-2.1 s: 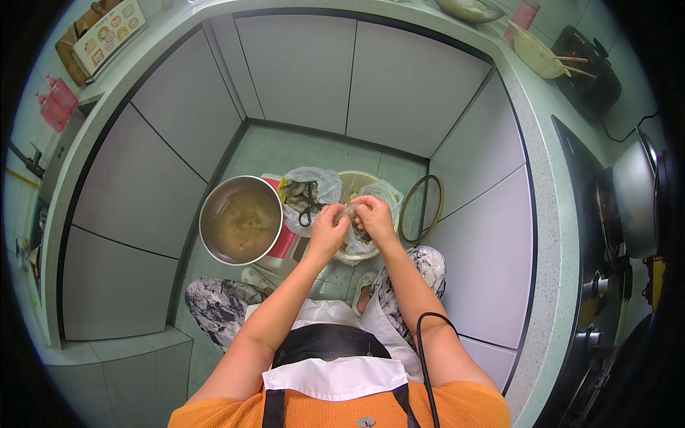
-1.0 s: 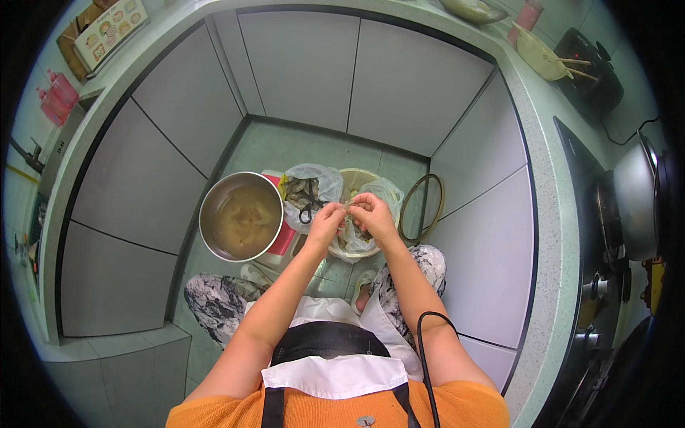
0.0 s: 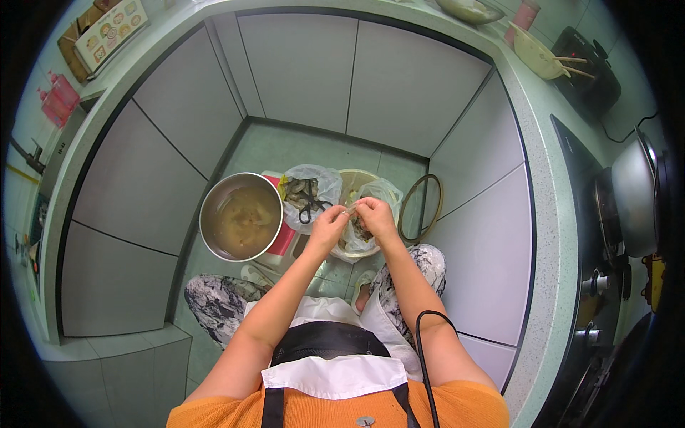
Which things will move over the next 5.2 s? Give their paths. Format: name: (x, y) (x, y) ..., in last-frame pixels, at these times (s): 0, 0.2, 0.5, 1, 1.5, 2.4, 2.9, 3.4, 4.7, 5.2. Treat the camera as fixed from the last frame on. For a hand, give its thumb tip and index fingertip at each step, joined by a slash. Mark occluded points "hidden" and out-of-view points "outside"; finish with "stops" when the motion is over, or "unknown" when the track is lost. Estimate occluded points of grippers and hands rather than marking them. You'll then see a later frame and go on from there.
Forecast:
right hand: (358, 206)/(354, 208) (360, 203)/(354, 205) (365, 203)/(359, 202) (364, 209)/(359, 206) (364, 209)/(369, 208) (359, 207)/(359, 203) stops

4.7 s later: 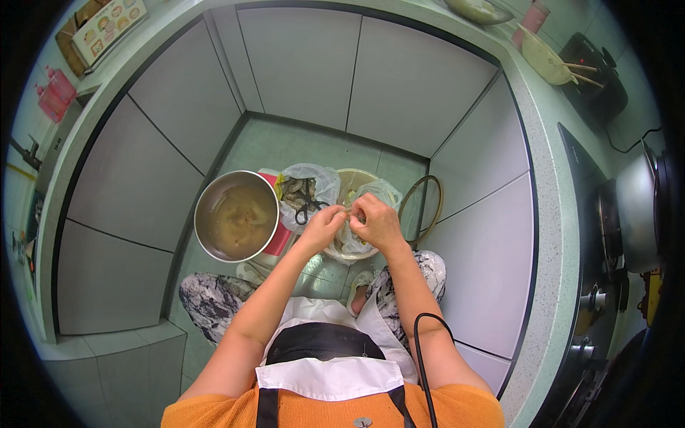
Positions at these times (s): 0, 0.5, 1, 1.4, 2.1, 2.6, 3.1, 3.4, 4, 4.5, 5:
raw shrimp: (347, 211) (348, 208) (350, 210) (349, 212) (347, 210) (346, 210) (349, 212) (346, 210) (327, 212) (296, 193) (251, 221)
left hand: (345, 214)/(346, 212) (343, 213)/(346, 209) (348, 216)/(348, 207) (347, 219)/(346, 210) (344, 214)/(349, 211) (344, 215)/(347, 208) (346, 218)/(348, 208) (344, 213)/(348, 209) (335, 214)/(338, 209) (300, 200)/(294, 189) (254, 227)/(254, 220)
right hand: (355, 216)/(359, 213) (350, 213)/(355, 209) (352, 210)/(354, 207) (352, 212)/(353, 211) (355, 210)/(353, 208) (349, 214)/(351, 207) (351, 213)/(352, 207) (352, 214)/(352, 206) (364, 210)/(360, 208) (351, 209)/(351, 207) (337, 208)/(335, 206)

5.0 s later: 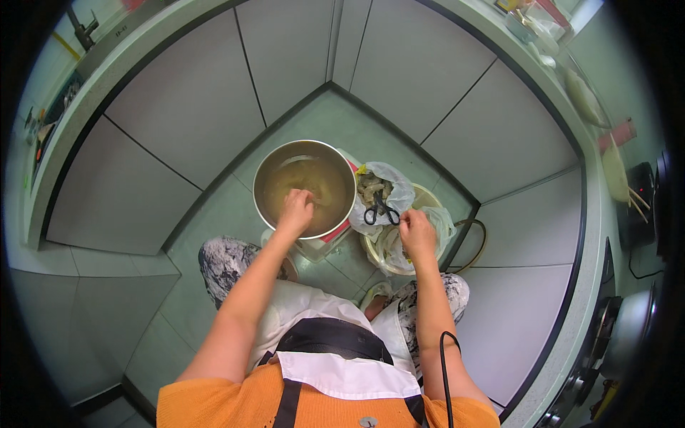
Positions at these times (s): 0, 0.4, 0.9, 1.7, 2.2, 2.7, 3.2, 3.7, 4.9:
raw shrimp: (307, 198) hidden hidden (328, 189) (323, 186) (301, 190) (271, 171) (274, 170) (382, 190)
black-handled scissors: (380, 205) (380, 205) (380, 205) (380, 205) (380, 205) (373, 209) (374, 205) (383, 208) (457, 234)
left hand: (309, 206)/(310, 197) (305, 223)/(301, 196) (306, 220)/(307, 203) (319, 201)/(318, 186) (317, 186)/(319, 179) (297, 180)/(298, 179) (280, 176)/(279, 169) (278, 174)/(282, 172) (384, 199)/(385, 193)
right hand: (405, 222)/(404, 219) (338, 202)/(333, 194) (326, 208)/(326, 201) (337, 187)/(335, 188) (334, 186)/(335, 185) (371, 202)/(376, 196) (371, 213)/(384, 199) (382, 212)/(393, 212) (440, 246)/(439, 231)

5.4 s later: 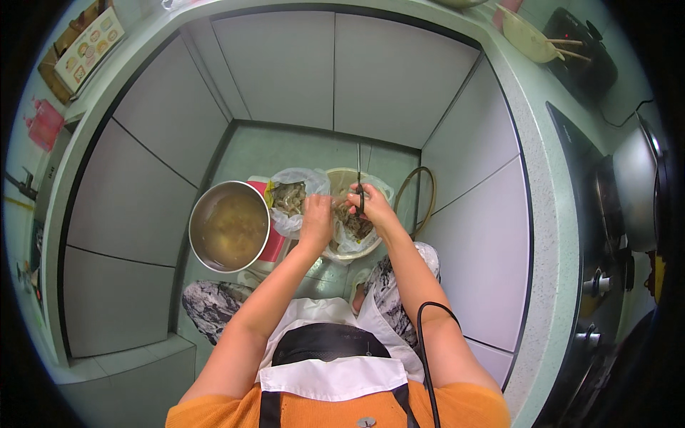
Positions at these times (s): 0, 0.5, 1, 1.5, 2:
black-handled scissors: (360, 187) (359, 192) (359, 190) (363, 189) (359, 205)
left hand: (328, 211)/(330, 199) (334, 215)/(338, 205) (333, 215)/(336, 199) (329, 209)/(333, 203) (320, 197)/(322, 198)
right hand: (349, 197)/(354, 188) (346, 201)/(354, 194) (345, 203)/(353, 194) (348, 203)/(357, 189) (350, 208)/(352, 211)

